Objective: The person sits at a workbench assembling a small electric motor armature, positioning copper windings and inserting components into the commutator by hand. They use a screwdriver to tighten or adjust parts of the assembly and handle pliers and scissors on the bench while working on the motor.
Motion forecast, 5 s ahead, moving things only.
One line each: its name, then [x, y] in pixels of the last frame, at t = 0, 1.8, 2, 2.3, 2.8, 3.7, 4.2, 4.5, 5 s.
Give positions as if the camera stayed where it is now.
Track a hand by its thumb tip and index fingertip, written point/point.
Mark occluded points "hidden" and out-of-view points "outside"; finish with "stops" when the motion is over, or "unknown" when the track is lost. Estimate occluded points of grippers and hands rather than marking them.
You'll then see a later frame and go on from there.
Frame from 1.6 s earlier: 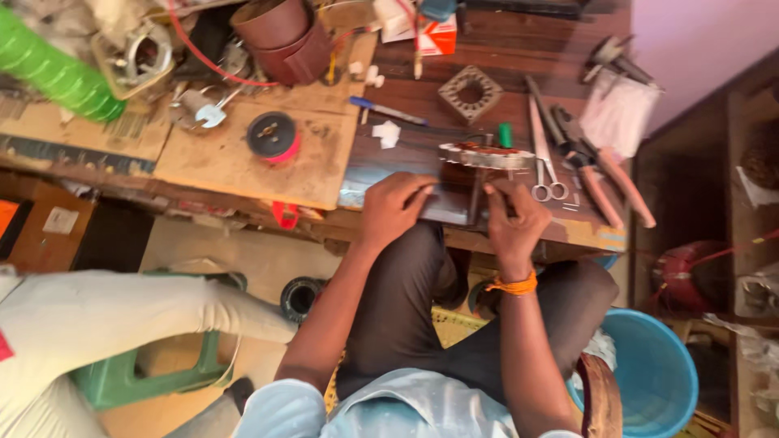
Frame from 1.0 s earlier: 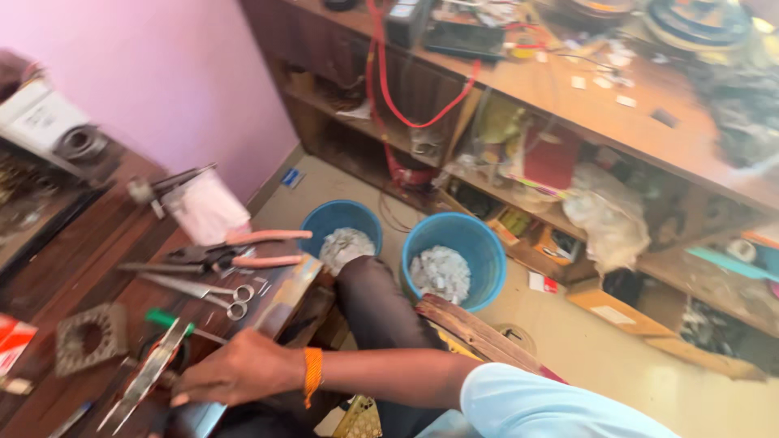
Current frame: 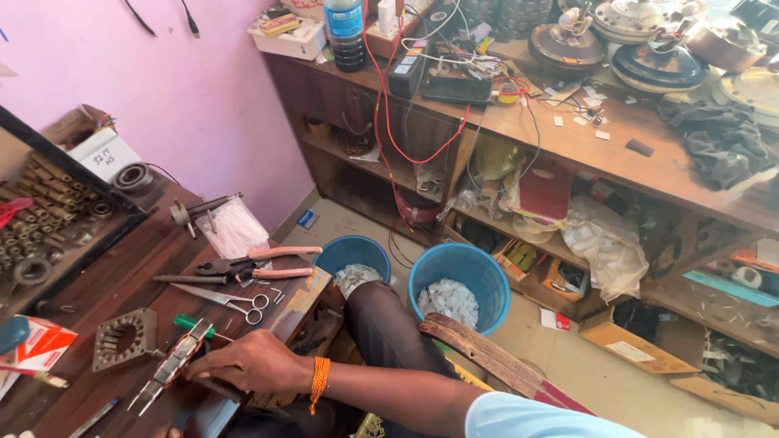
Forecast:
round motor armature with copper windings and shaft: [170, 366] [197, 331] [202, 336] [178, 346] [158, 365] stops
right hand: [202, 373]/[185, 376] [240, 337]/[225, 339] [246, 342]/[230, 343] [255, 351]/[248, 351] [149, 351]/[140, 348] [182, 298]/[180, 295] [218, 353]/[213, 348] [225, 364]/[219, 359] [154, 360]/[149, 354]

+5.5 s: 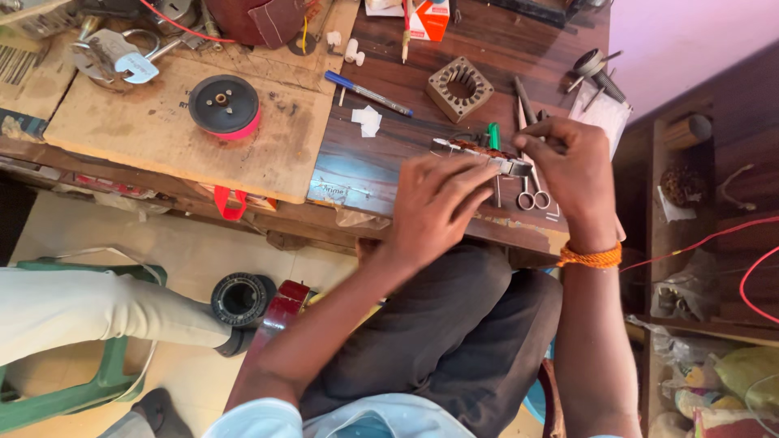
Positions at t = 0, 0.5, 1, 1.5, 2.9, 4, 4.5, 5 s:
left hand: [485, 185]/[489, 164] [485, 181]/[498, 126] [469, 199]/[478, 186] [472, 170]/[471, 180] [483, 178]/[498, 146] [471, 169]/[469, 180] [491, 188]/[492, 165] [484, 179]/[505, 139]
right hand: [520, 140]/[521, 137] [504, 191]/[508, 182] [499, 223]/[502, 214] [485, 140]/[491, 137] [492, 200]/[497, 190] [488, 136]/[499, 132] [527, 145]/[528, 143] [497, 196]/[503, 184]

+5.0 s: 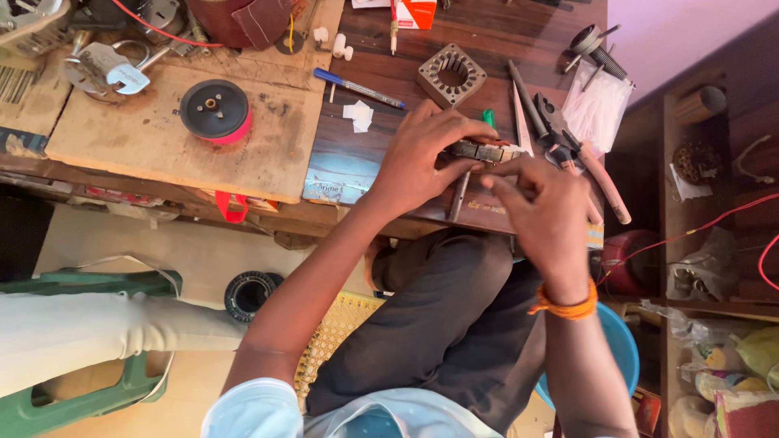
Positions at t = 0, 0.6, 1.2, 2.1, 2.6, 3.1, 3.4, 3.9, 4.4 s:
left hand: [477, 166]/[494, 124] [466, 195]/[488, 187] [464, 161]/[426, 137] [466, 164]/[489, 110] [462, 182]/[479, 171] [466, 170]/[454, 170] [469, 158]/[458, 166] [488, 165]/[505, 114] [477, 176]/[491, 147]
right hand: [492, 182]/[497, 170] [493, 215]/[495, 206] [480, 126]/[486, 119] [516, 168]/[519, 165] [475, 209]/[479, 199] [492, 136]/[499, 129] [489, 114]/[494, 112] [528, 142]/[531, 141] [478, 189]/[483, 182]

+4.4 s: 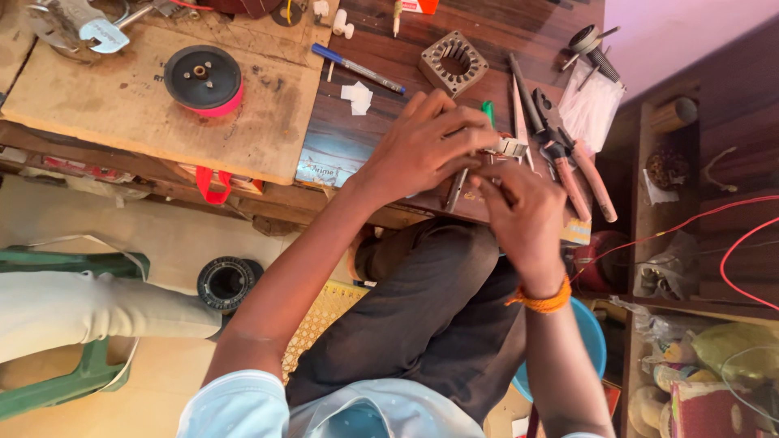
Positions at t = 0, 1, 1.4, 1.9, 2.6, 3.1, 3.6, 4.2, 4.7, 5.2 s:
left hand: [477, 166]/[495, 137] [467, 153]/[454, 160] [485, 155]/[505, 115] [478, 159]/[494, 132] [467, 157]/[458, 164] [472, 149]/[461, 156] [481, 157]/[494, 92] [468, 176]/[482, 163] [463, 159]/[457, 158] [475, 161]/[471, 143]
right hand: [477, 179]/[483, 172] [493, 110]/[498, 108] [533, 131]/[534, 126] [481, 179]/[485, 171] [486, 138]/[497, 131] [496, 106]/[501, 101] [525, 161]/[527, 159] [483, 197]/[488, 187] [500, 125]/[505, 119] [520, 111]/[524, 103]

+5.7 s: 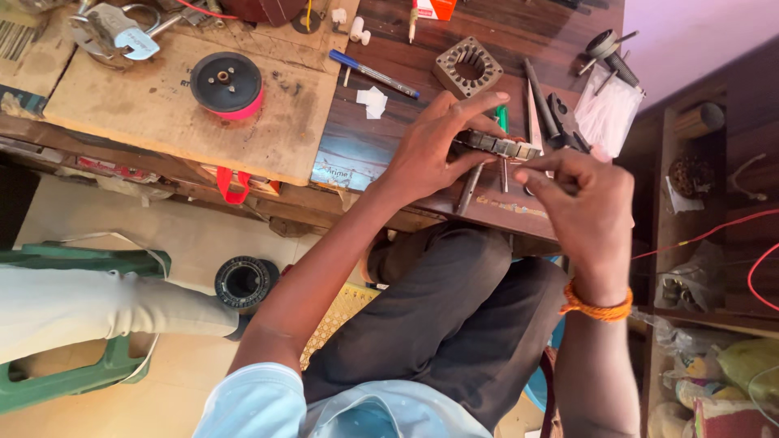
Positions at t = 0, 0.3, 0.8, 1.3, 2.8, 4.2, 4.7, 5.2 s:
left hand: [495, 162]/[504, 92] [486, 168]/[503, 117] [483, 177]/[480, 167] [479, 151]/[478, 158] [483, 159]/[495, 131] [474, 165]/[499, 131] [480, 175]/[479, 170] [470, 163]/[465, 167]
right hand: [525, 179]/[532, 173] [481, 181]/[488, 175] [518, 183]/[525, 178] [502, 119]/[506, 116] [526, 172]/[531, 161] [491, 180]/[497, 175] [525, 206]/[532, 198] [497, 113]/[507, 109]

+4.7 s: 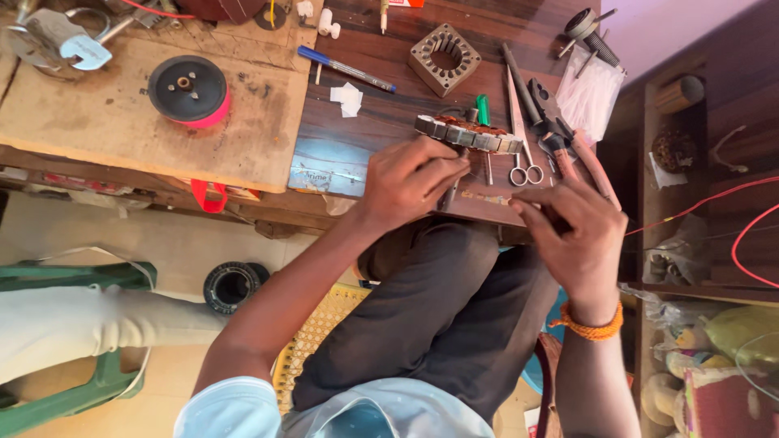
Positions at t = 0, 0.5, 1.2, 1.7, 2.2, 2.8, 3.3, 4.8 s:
left hand: [463, 171]/[462, 166] [453, 157]/[448, 162] [467, 158]/[481, 88] [464, 165]/[490, 132] [454, 168]/[470, 161] [456, 156]/[450, 157] [469, 156]/[486, 109] [459, 167]/[451, 162]
right hand: [511, 200]/[517, 191] [477, 104]/[487, 100] [512, 151]/[517, 147] [470, 184]/[476, 177] [485, 201]/[487, 193] [478, 115]/[482, 106] [517, 122]/[519, 120] [498, 172]/[504, 159]

